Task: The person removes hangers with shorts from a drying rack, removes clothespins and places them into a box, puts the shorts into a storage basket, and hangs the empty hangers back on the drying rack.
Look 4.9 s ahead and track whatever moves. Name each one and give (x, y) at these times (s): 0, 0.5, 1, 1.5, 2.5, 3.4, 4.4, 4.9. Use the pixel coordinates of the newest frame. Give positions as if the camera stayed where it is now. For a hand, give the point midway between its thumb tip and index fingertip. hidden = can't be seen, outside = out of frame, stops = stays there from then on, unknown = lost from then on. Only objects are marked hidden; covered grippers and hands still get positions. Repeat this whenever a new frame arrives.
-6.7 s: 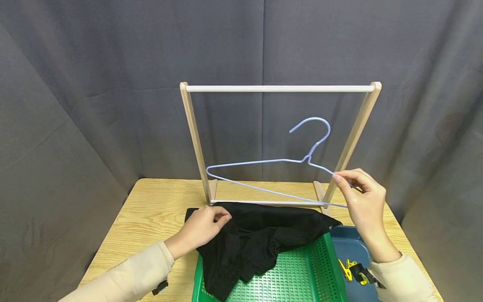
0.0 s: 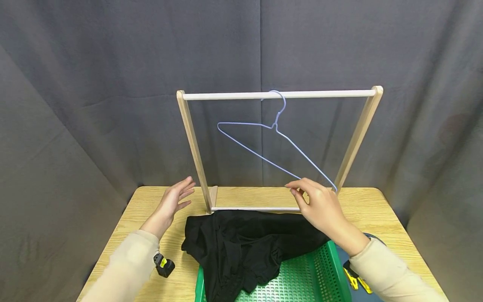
black shorts: (248, 245) (248, 245) (248, 245) (249, 246) (249, 236) (247, 246) (253, 256) (252, 257)
left hand: (195, 177) (208, 197) (215, 209) (214, 214) (223, 203) (257, 257) (222, 218) (211, 223)
right hand: (288, 187) (282, 199) (282, 209) (285, 212) (289, 203) (278, 252) (257, 221) (256, 212)

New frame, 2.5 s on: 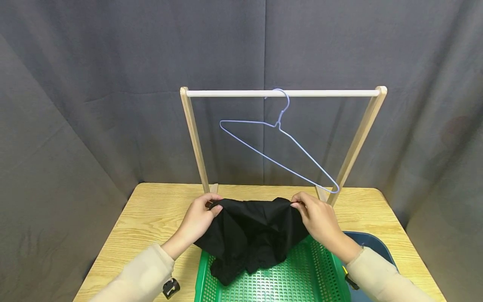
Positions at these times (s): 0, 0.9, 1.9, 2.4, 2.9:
black shorts: (251, 234) (248, 244) (254, 254) (252, 255) (258, 265)
left hand: (225, 201) (259, 255) (223, 216) (212, 221) (232, 227)
right hand: (290, 202) (279, 250) (258, 219) (257, 211) (259, 221)

